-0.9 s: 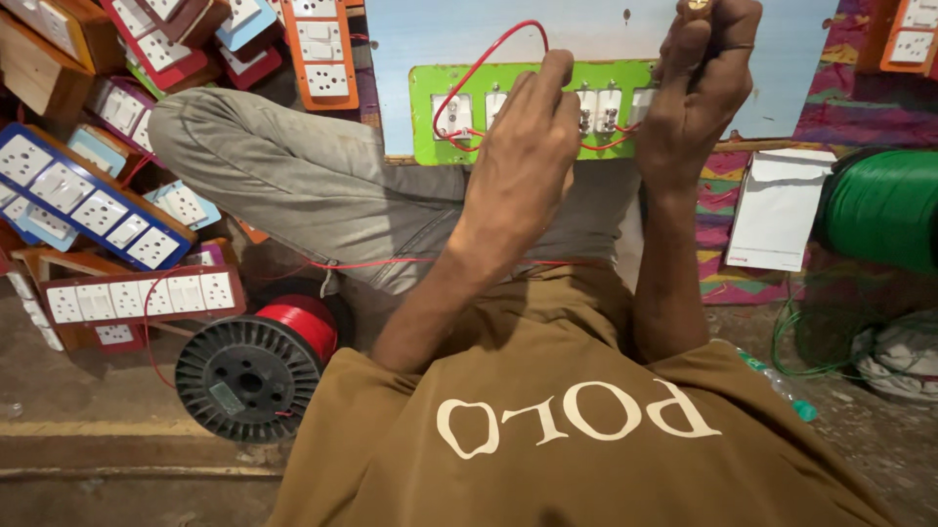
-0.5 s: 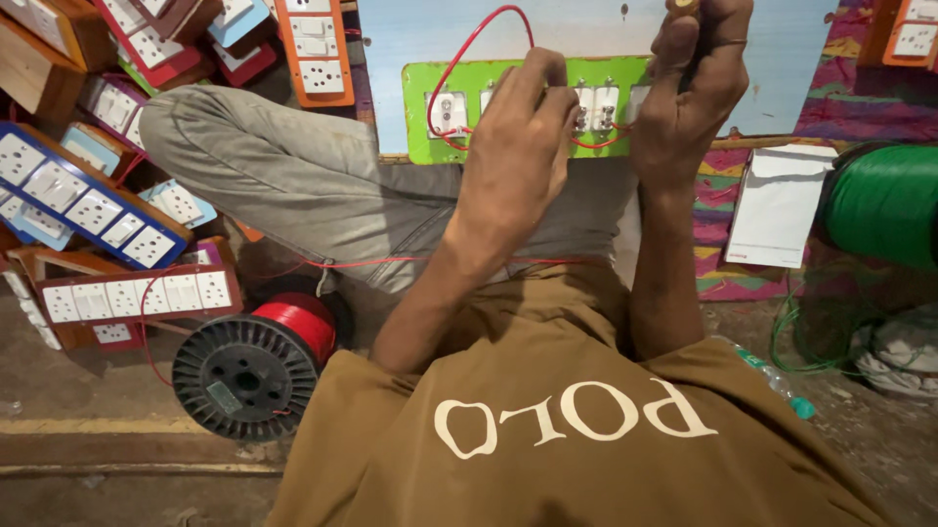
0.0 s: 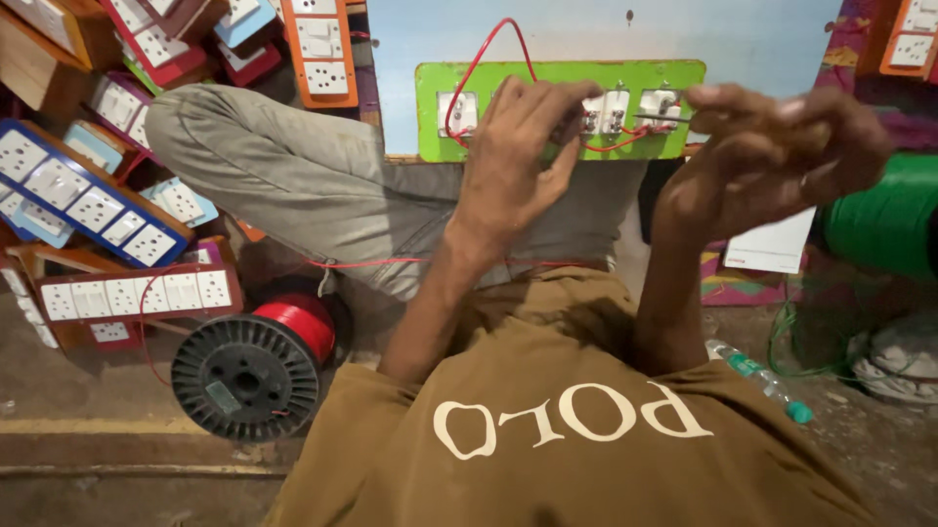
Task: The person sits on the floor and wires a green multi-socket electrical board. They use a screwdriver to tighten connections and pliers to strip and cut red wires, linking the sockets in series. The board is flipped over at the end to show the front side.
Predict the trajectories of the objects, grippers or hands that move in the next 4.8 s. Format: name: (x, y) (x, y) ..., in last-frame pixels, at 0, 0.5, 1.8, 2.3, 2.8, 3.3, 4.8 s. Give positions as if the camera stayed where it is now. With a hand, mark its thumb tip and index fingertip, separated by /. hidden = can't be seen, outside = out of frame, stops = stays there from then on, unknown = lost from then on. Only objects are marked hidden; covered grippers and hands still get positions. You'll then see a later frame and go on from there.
green socket panel with red wiring: (557, 111) (556, 113) (540, 117) (540, 117) (536, 179) (465, 344) (504, 341)
yellow-handled screwdriver: (733, 127) (661, 131) (700, 30) (637, 51) stops
left hand: (577, 134)/(595, 76) (593, 135)/(591, 113) (586, 162)/(570, 129) (521, 227)/(540, 181) (486, 236)/(519, 200) (406, 380)/(511, 251) (477, 278)/(508, 191)
right hand: (806, 135)/(831, 91) (671, 145)/(683, 120) (641, 57)/(696, 9) (627, 280)/(606, 262) (601, 264)/(570, 256) (626, 251)/(590, 267) (609, 309)/(655, 218)

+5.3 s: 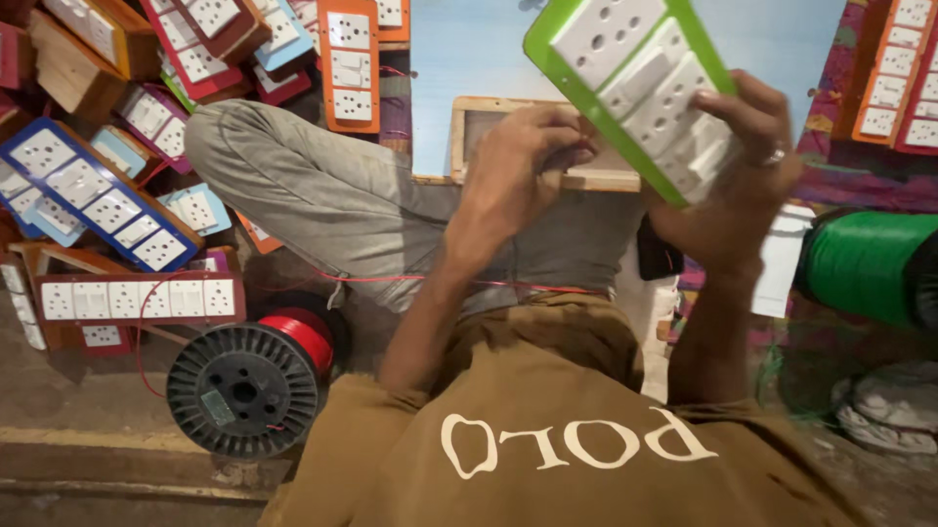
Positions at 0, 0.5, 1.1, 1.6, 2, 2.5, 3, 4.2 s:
green socket panel with red wiring: (642, 81) (636, 94) (602, 109) (551, 148) (568, 133) (560, 126) (583, 127) outside
wooden back box: (550, 143) (550, 143) (550, 143) (550, 143) (550, 143) (551, 114) (573, 138) outside
orange socket board: (890, 70) (890, 70) (890, 70) (890, 70) (890, 70) (881, 71) (810, 125) (622, 86)
left hand: (572, 155)/(584, 137) (565, 144)/(563, 140) (560, 145)/(554, 138) (542, 207)/(533, 206) (572, 294)/(553, 298) (620, 182)/(609, 86) (615, 182)/(631, 65) outside
right hand: (649, 152)/(707, 93) (628, 163)/(678, 105) (612, 175)/(642, 110) (586, 219)/(580, 144) (614, 195)/(650, 99) (816, 94)/(887, 90) (814, 143)/(799, 132) (567, 183)/(624, 88)

